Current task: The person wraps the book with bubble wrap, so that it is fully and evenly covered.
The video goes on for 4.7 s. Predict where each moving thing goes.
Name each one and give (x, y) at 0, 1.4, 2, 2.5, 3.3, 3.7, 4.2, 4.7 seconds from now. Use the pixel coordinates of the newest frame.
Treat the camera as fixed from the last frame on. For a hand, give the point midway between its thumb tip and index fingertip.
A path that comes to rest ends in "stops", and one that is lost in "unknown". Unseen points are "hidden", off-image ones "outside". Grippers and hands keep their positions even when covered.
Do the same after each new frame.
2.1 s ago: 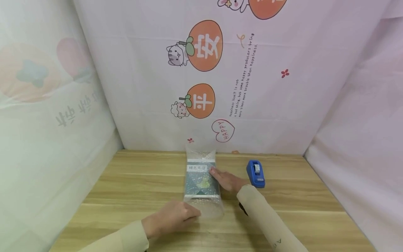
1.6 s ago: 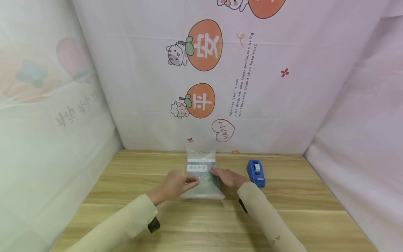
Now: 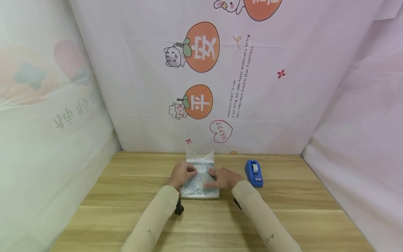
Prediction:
left hand: (201, 173) (202, 194) stops
right hand: (210, 178) (210, 180) (210, 180) (210, 179) (215, 166) (216, 157) (217, 153) (217, 150)

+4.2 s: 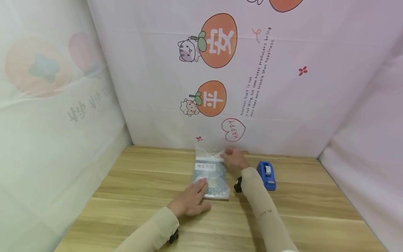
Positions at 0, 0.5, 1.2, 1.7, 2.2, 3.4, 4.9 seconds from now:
left hand: (213, 194) (213, 194) (213, 194) (213, 194) (213, 194) (213, 193) (209, 179)
right hand: (228, 152) (228, 149) (215, 145) (213, 147) (214, 158) (214, 177) (212, 187)

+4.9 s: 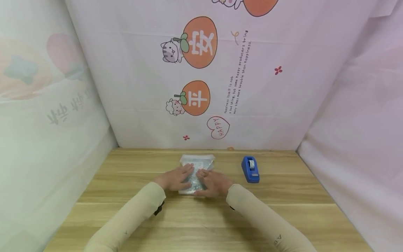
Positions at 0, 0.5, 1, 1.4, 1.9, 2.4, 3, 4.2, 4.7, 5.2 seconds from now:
right hand: (199, 183) (199, 180) (213, 168) (239, 163) (257, 169) (258, 173) stops

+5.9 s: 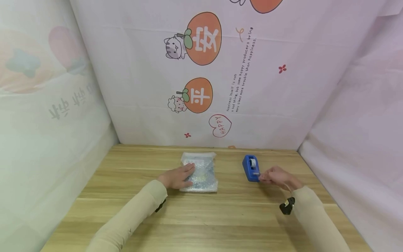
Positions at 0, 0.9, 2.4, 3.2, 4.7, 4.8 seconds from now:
piece of clear tape: (258, 177) (258, 180) (248, 177) (213, 172) (199, 174) (199, 174)
right hand: (266, 180) (265, 185) (255, 179) (215, 172) (201, 174) (201, 174)

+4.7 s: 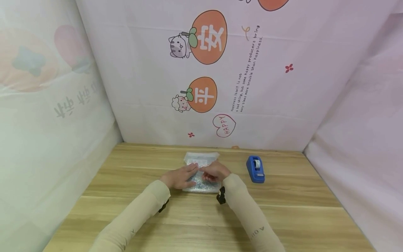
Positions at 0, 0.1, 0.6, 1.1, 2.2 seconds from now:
right hand: (205, 174) (205, 174) (204, 174) (208, 176) (212, 188)

